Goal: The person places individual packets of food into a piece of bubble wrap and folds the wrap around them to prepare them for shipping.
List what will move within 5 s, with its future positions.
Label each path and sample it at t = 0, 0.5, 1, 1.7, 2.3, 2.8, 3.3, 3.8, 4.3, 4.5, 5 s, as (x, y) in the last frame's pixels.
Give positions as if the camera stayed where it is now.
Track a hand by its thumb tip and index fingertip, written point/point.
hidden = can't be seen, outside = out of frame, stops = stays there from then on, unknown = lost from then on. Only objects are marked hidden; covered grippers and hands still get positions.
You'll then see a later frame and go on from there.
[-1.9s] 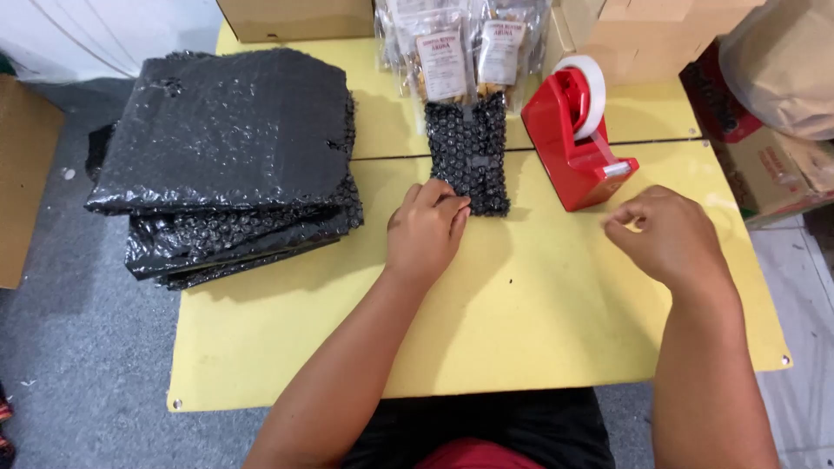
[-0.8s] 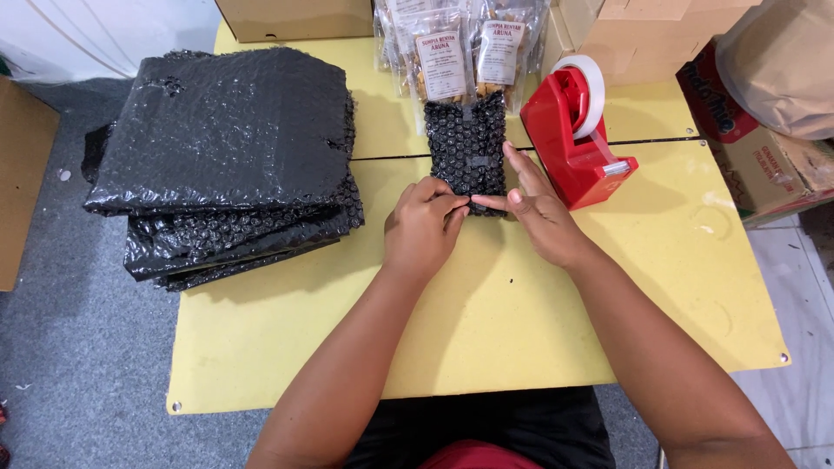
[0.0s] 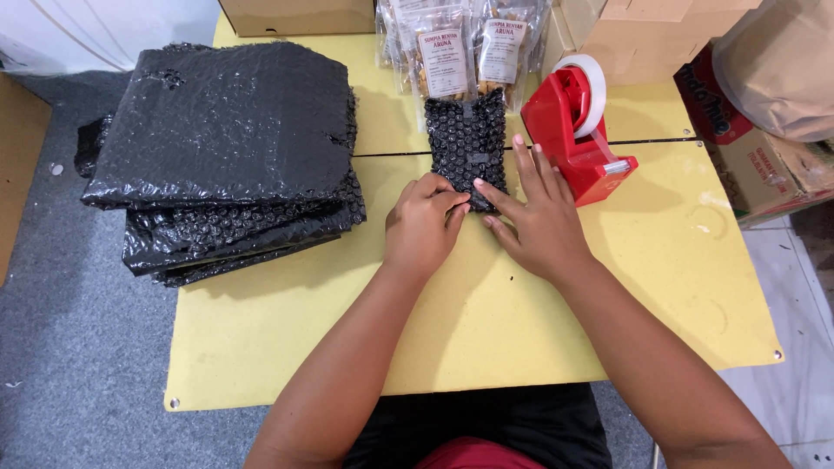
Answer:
small bubble-wrapped parcel: (468, 151) (467, 151) (468, 153) (484, 137) (480, 185) (483, 200) stops
red tape dispenser: (573, 135) (573, 135) (573, 135) (573, 135) (573, 135) (573, 135) (573, 135) (581, 129) (621, 132) (617, 128) (625, 121)
left hand: (462, 209)/(464, 200) (461, 209)/(462, 200) (462, 208)/(464, 199) (458, 193)/(421, 141) (469, 199)/(423, 163) (495, 218)/(464, 166) (560, 213)/(530, 158) (592, 199)/(562, 136) (618, 196)/(603, 130) (623, 193)/(601, 129) (653, 186)/(609, 129)
right hand: (486, 217)/(476, 187) (483, 217)/(475, 191) (489, 216)/(483, 171) (537, 164)/(522, 142) (521, 177)/(550, 138) (511, 190)/(531, 158) (588, 139)/(639, 90) (651, 113)/(623, 112) (708, 107)/(668, 112) (690, 105)/(657, 110) (703, 102)/(672, 104)

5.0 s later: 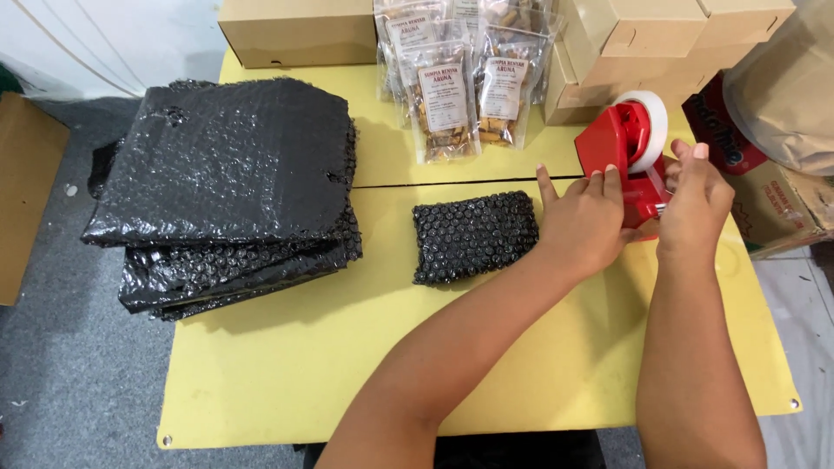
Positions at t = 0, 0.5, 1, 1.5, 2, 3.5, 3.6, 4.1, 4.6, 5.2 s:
small bubble-wrapped parcel: (474, 237) (484, 233) (493, 238) (540, 224) (566, 213) (513, 239) stops
folded black bubble wrap bundle: (228, 164) (228, 164) (228, 164) (228, 164) (228, 164) (231, 152) (232, 146) (269, 69) (274, 78) (236, 146)
large black bubble wrap sheet: hidden hidden hidden hidden hidden hidden hidden (228, 180) (232, 159) outside
left hand: (653, 230)/(608, 169) (489, 273)/(465, 215) (490, 276)/(491, 213) (524, 286)/(512, 229) (519, 288)/(518, 241) (119, 198)/(71, 177) (128, 183)/(80, 159) (266, 208)/(267, 195) (231, 184)/(229, 180) (19, 229)/outside
right hand: (704, 147)/(673, 144) (521, 217)/(513, 195) (498, 261)/(491, 198) (514, 234)/(508, 217) (533, 231)/(528, 200) (263, 232)/(261, 175) (253, 244)/(253, 170) (327, 133)/(331, 121) (332, 131)/(338, 123) (275, 218)/(253, 176)

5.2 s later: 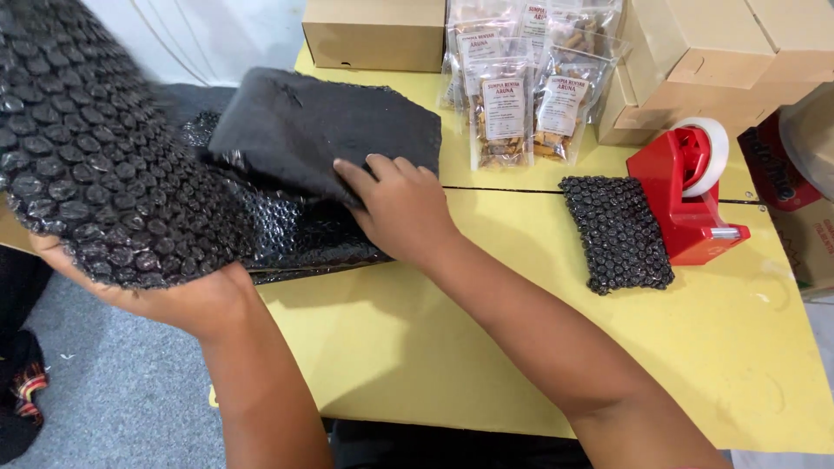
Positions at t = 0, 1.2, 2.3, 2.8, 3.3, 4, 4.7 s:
folded black bubble wrap bundle: (328, 137) (322, 169) (322, 169) (322, 169) (322, 169) (300, 129) (192, 124)
large black bubble wrap sheet: (115, 169) (489, 238) (507, 229) (559, 290) (539, 263) stops
small black bubble wrap sheet: hidden (573, 174) (689, 129) (585, 135) (546, 153) (514, 159) (370, 182)
left hand: (167, 188)/(147, 169) (468, 174)/(476, 153) (501, 215)/(509, 193) (513, 235)/(502, 220) (418, 250)/(386, 170) (260, 160)/(264, 158) (160, 181)/(168, 159)
right hand: (355, 206)/(342, 165) (625, 169)/(621, 134) (750, 136)/(760, 118) (632, 131)/(666, 122) (586, 159)/(600, 138) (572, 158)/(582, 137) (444, 142)/(447, 126)

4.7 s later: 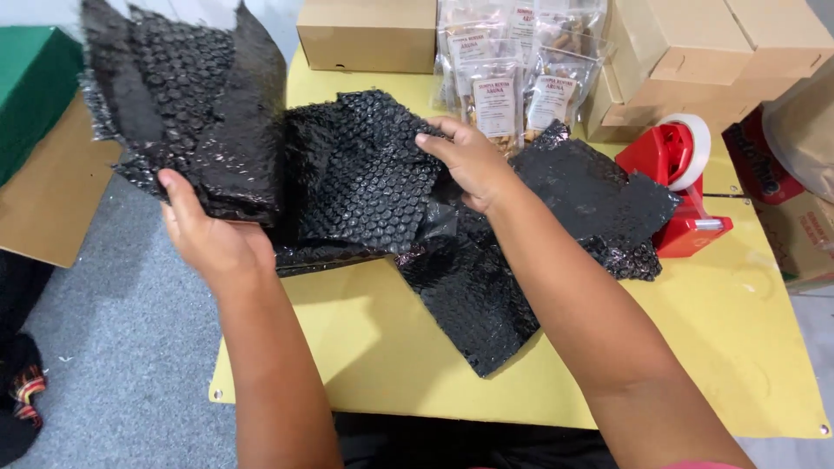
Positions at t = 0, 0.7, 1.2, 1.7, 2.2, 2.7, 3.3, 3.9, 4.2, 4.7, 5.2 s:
folded black bubble wrap bundle: (193, 117) (276, 145) (289, 140) (180, 114) (299, 147) (319, 146) (143, 114) (291, 142) (293, 164) stops
small black bubble wrap sheet: (365, 176) (448, 131) (446, 108) (393, 141) (406, 134) (426, 116) (391, 126) (368, 204) hidden hidden hidden
left hand: (162, 173)/(169, 153) (291, 165)/(285, 176) (288, 163)/(287, 169) (172, 176)/(168, 149) (377, 216)/(337, 155) (335, 219)/(339, 168) (165, 169)/(154, 168) (323, 206)/(310, 149) (384, 230)/(341, 170) (440, 211)/(399, 140) (524, 293)/(503, 261)
right hand: (435, 136)/(438, 121) (494, 99)/(500, 77) (513, 90)/(511, 69) (433, 105)/(436, 82) (430, 142)/(443, 82) (442, 149)/(449, 90) (444, 139)/(458, 67) (396, 153)/(413, 87) (475, 139)/(477, 101) (536, 213)/(535, 187) (561, 205)/(563, 176)

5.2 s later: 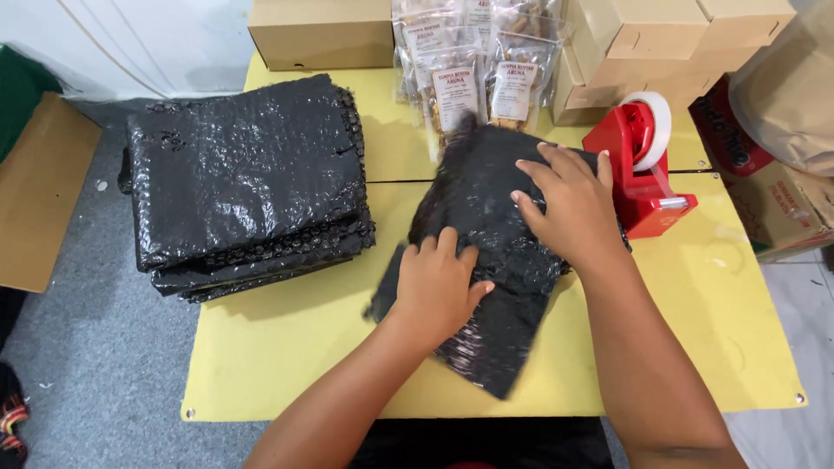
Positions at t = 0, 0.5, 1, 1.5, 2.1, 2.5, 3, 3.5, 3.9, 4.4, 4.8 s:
small bubble-wrapped parcel: (556, 248) (556, 248) (582, 214) (571, 214) (575, 212) (575, 212) (575, 212) (583, 194) stops
red tape dispenser: (640, 167) (640, 167) (640, 167) (640, 167) (634, 163) (646, 160) (662, 161) stops
large black bubble wrap sheet: (485, 254) (479, 263) (467, 247) (466, 245) (466, 245) (466, 245) (466, 245) (467, 265) (466, 265) (467, 257) (470, 242)
clear labeled snack packet: (453, 99) (453, 99) (453, 99) (453, 99) (453, 99) (453, 99) (453, 99) (453, 99) (453, 99) (445, 104) (510, 39)
left hand: (489, 287)/(468, 256) (481, 267)/(470, 225) (465, 256)/(473, 221) (463, 257)/(473, 222) (469, 255)/(474, 215) (470, 255)/(473, 215) (472, 256)/(474, 216) (464, 271)/(473, 234) (481, 270)/(474, 234) (487, 267)/(479, 225) (492, 261)/(483, 212)
right hand: (520, 195)/(520, 165) (494, 218)/(494, 192) (535, 201)/(519, 175) (536, 197)/(527, 161) (626, 200)/(669, 136) (642, 191)/(710, 123) (582, 160)/(599, 136) (553, 195)/(558, 152) (506, 116)/(503, 100) (462, 103)/(491, 75) (550, 31)/(545, 39)

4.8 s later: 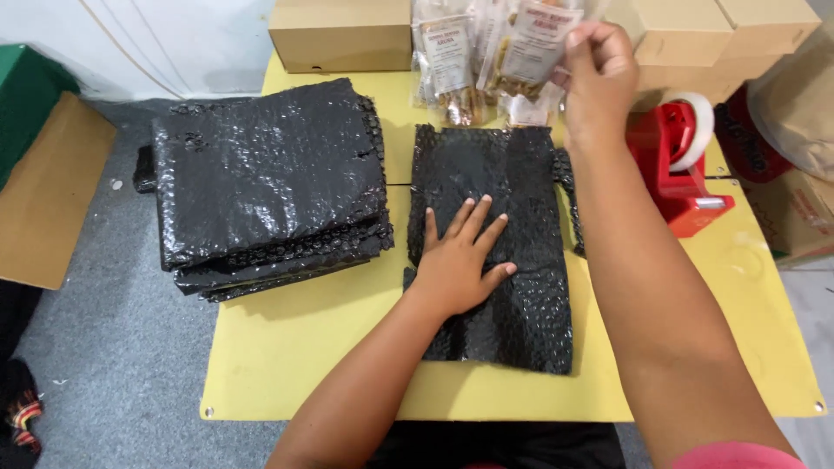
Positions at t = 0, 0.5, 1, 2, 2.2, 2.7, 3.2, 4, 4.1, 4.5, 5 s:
small bubble-wrapped parcel: (571, 195) (571, 195) (571, 195) (598, 199) (606, 199) (648, 216) stops
large black bubble wrap sheet: (490, 245) (519, 229) (514, 232) (509, 235) (509, 235) (509, 235) (509, 235) (509, 235) (509, 235) (502, 224) (523, 187)
clear labeled snack packet: (536, 44) (607, 125) (614, 124) (523, 136) (526, 137) (543, 155) (554, 179) (579, 161) (603, 145) (613, 139) (645, 127)
left hand: (513, 264)/(503, 215) (541, 250)/(531, 206) (556, 235)/(524, 179) (501, 186)/(490, 171) (502, 188)/(489, 172) (516, 199)/(504, 183) (522, 206)/(527, 177) (497, 208)/(475, 180) (521, 237)/(506, 207) (507, 236)/(498, 202) (540, 221)/(530, 164)
right hand: (577, 37)/(572, 44) (639, 134)/(643, 130) (646, 133)/(649, 134) (575, 193)/(586, 152) (583, 196)/(589, 154) (611, 147)/(642, 99) (591, 154)/(607, 112) (630, 146)/(633, 138) (657, 139)/(661, 135) (671, 132)/(674, 133) (709, 126)/(713, 130)

